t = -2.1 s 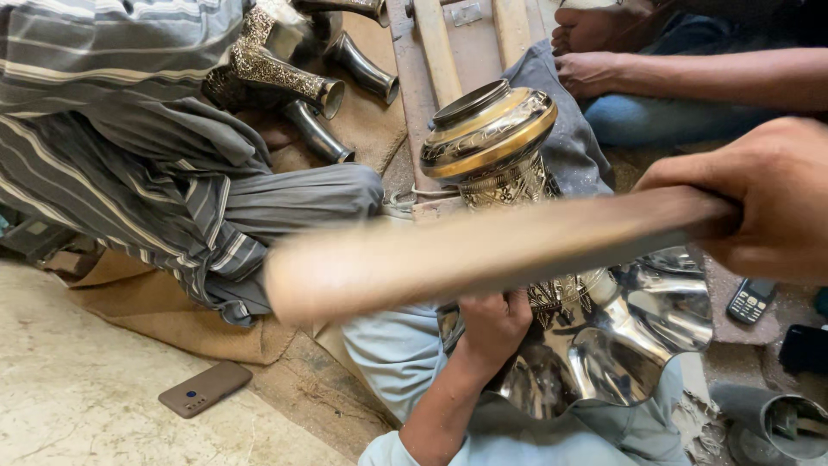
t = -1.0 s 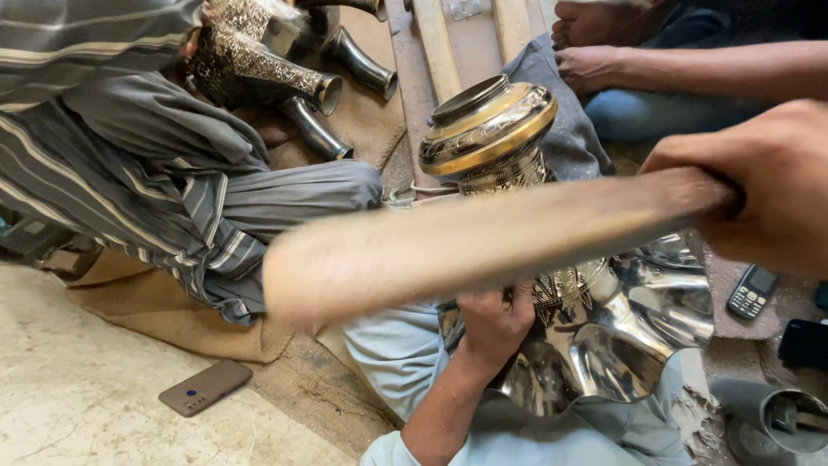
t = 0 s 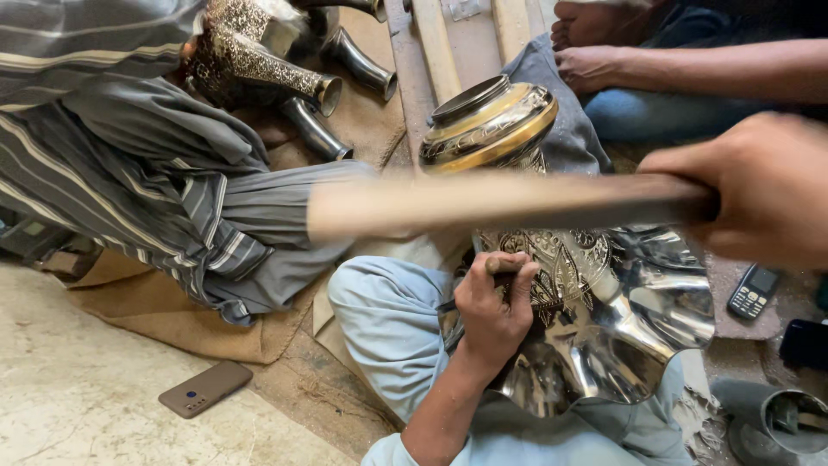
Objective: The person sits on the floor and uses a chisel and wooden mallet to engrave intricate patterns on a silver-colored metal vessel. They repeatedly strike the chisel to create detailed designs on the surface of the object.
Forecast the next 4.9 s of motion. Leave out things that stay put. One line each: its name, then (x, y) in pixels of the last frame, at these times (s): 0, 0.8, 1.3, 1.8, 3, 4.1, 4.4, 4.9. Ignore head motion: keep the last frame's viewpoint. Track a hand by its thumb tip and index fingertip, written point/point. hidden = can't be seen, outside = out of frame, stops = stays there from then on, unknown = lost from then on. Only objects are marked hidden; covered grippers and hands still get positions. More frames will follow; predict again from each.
engraved metal vase with ruffled rim: (541, 243) (541, 243) (541, 243) (541, 243) (541, 243) (529, 249) (547, 266) (641, 219)
flat wooden mallet stick: (517, 205) (506, 230) (574, 233) (527, 255) (700, 247) hidden hidden hidden
small metal chisel: (505, 265) (506, 280) (511, 286) hidden (359, 234) (466, 100) (442, 137) (322, 62)
left hand: (534, 262)/(510, 256) (535, 264)/(512, 253) (536, 266)/(513, 255) (534, 272)/(514, 257) (369, 230)/(364, 216) (481, 108)/(472, 113) (451, 137)/(447, 140) (403, 25)/(392, 86)
right hand: (723, 210)/(660, 179) (692, 217)/(647, 182) (721, 221)/(665, 189) (736, 223)/(671, 182) (714, 319)/(740, 301) (665, 311)/(643, 292) (694, 336)/(684, 304) outside

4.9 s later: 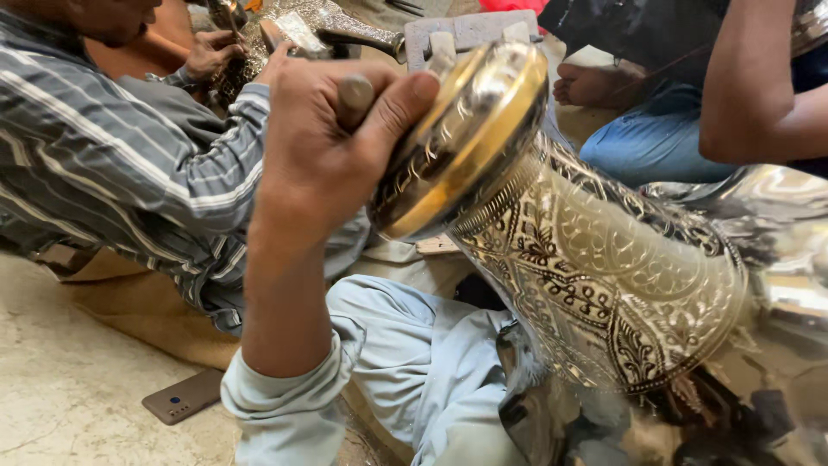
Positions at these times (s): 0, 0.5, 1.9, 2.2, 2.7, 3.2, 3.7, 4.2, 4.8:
engraved metal vase with ruffled rim: (627, 272) (554, 122) (522, 120) (520, 120) (517, 121) (508, 122) (518, 109) stops
small metal chisel: (353, 101) (154, 122) (530, 318) (352, 202) (340, 118) (368, 104) (393, 245) (434, 286) (447, 272)
left hand: (429, 79)/(413, 128) (249, 106)/(278, 155) (547, 300)/(548, 297) (379, 167)/(334, 148) (382, 73)/(376, 91) (404, 57)/(388, 48) (428, 239)/(383, 218) (433, 281)/(434, 270) (452, 286)/(448, 255)
right hand: (815, 315)/outside (649, 64)/(660, 21) (585, 17)/(594, 5) (577, 29)/(594, 12) outside/(625, 19) (629, 15)/(634, 35) (643, 379)/(649, 302) (639, 366)/(658, 356) (717, 364)/(723, 331)

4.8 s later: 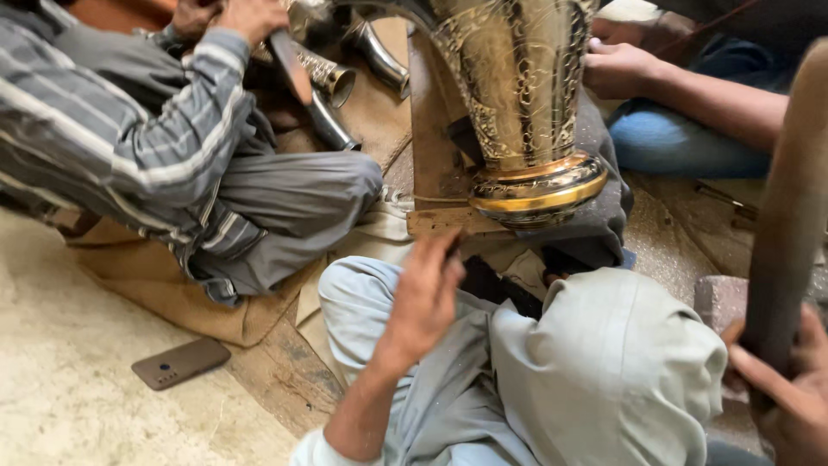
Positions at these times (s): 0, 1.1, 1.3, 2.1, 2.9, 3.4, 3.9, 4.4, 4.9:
flat wooden mallet stick: (792, 214) (607, 100) (623, 95) (761, 53) (628, 44) (579, 85) (641, 112) (689, 56) (564, 103)
small metal chisel: (453, 249) (507, 134) (518, 110) (511, 106) (511, 104) (500, 122) (491, 137) (502, 131) (492, 136)
left hand: (457, 263)/(454, 230) (541, 133)/(518, 122) (540, 130)/(519, 102) (530, 124)/(513, 101) (528, 127)/(510, 107) (527, 123)/(513, 101) (507, 140)/(495, 122) (525, 141)/(508, 123) (517, 139)/(500, 134)
right hand: (751, 361)/(763, 326) (600, 74)/(614, 72) (638, 89)/(656, 84) (687, 116)/(708, 95) (703, 118)/(723, 90) (744, 156)/(727, 114) (669, 227)/(692, 192) (688, 168)/(717, 141) (726, 144)/(716, 94)

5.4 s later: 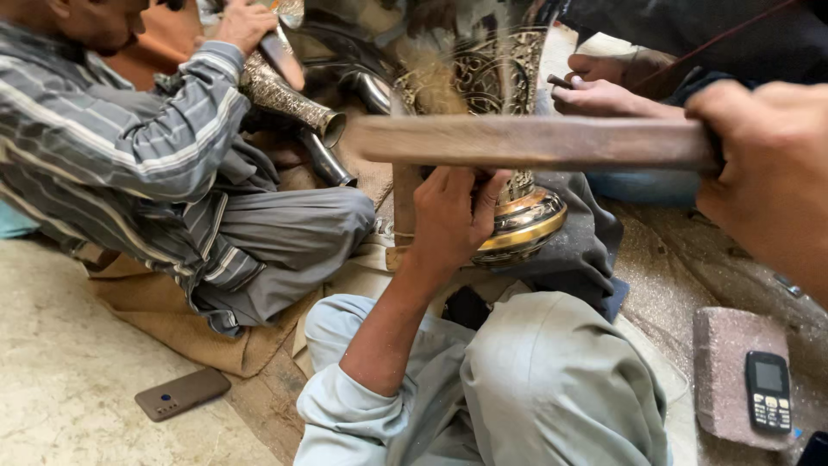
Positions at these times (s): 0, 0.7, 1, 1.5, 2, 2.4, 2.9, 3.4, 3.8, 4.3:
flat wooden mallet stick: (543, 142) (663, 69) (559, 62) (552, 71) (544, 116) (544, 87) (563, 84) (562, 125) (789, 91) (747, 83)
small metal chisel: (483, 165) (485, 159) (488, 158) (488, 158) (494, 167) (492, 160) (499, 158) (509, 159) (513, 157) (517, 157)
left hand: (506, 171)/(488, 166) (507, 168)/(488, 156) (507, 167)/(488, 158) (507, 172)/(488, 164) (509, 180)/(495, 163) (510, 175)/(491, 169) (510, 176)/(496, 158) (515, 180)/(508, 153) (518, 181)/(513, 153) (523, 178)/(514, 150)
right hand: (712, 185)/(692, 133) (690, 149)/(677, 107) (710, 158)/(686, 114) (690, 164)/(675, 126) (695, 173)/(678, 125) (693, 172)/(681, 135) (701, 183)/(670, 128) (701, 191)/(660, 129) (693, 175)/(716, 172) (705, 184)/(707, 157)

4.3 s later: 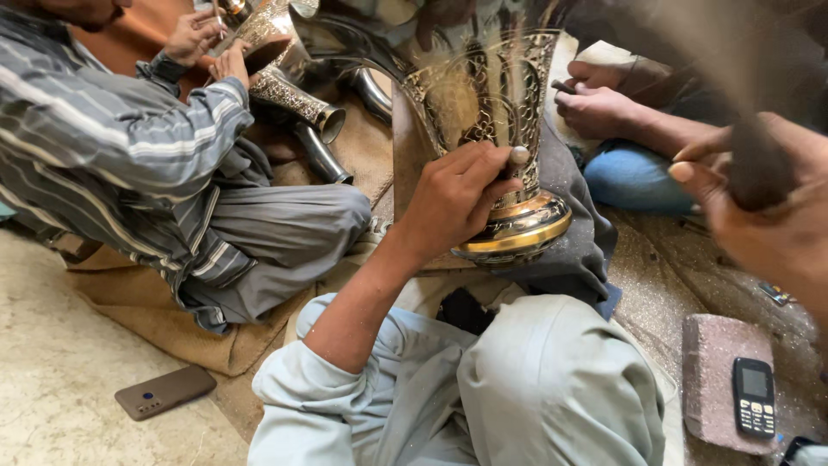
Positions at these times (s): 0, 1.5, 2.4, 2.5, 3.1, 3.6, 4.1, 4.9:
flat wooden mallet stick: (737, 97) (805, 190) (670, 79) (695, 83) (569, 135) (584, 144) (736, 71) (646, 116)
small metal chisel: (515, 160) (507, 149) (451, 154) (461, 175) (485, 173) (484, 174) (493, 162) (469, 157)
left hand: (520, 181)/(512, 154) (514, 175)/(510, 143) (479, 157)/(474, 140) (489, 170)/(476, 162) (511, 175)/(495, 161) (506, 174)/(493, 163) (508, 178)/(497, 160) (492, 165)/(479, 151)
right hand: (694, 194)/(697, 168) (701, 165)/(708, 149) (656, 156)/(668, 138) (658, 159)/(673, 150) (659, 137)/(685, 109) (691, 148)/(677, 119) (682, 175)/(699, 155) (711, 153)/(752, 127)

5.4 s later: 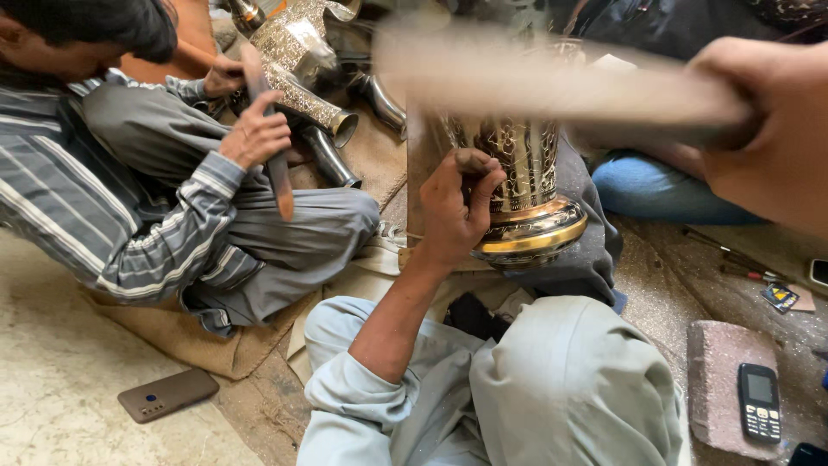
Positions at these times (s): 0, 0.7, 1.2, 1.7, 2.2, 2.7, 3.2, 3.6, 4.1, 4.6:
flat wooden mallet stick: (569, 88) (584, 136) (597, 112) (655, 43) (720, 82) (614, 130) (650, 116) (642, 133) (630, 141) (798, 136)
small metal chisel: (474, 168) (475, 175) (477, 167) (477, 169) (481, 167) (489, 170) (457, 161) (500, 171) (500, 159) (509, 157)
left hand: (498, 170)/(485, 163) (498, 178)/(485, 171) (501, 173)/(488, 167) (499, 174)/(489, 164) (499, 177)/(489, 166) (501, 182)/(492, 172) (495, 171)/(485, 158) (514, 179)/(508, 155) stops
right hand: (658, 150)/(679, 100) (679, 167)/(688, 136) (699, 156)/(712, 136) (713, 157)/(699, 147) (708, 176)/(718, 147) (727, 195)/(702, 146) (743, 163)/(736, 145) (704, 179)/(711, 155) (694, 153)/(702, 139) (714, 159)/(716, 136)

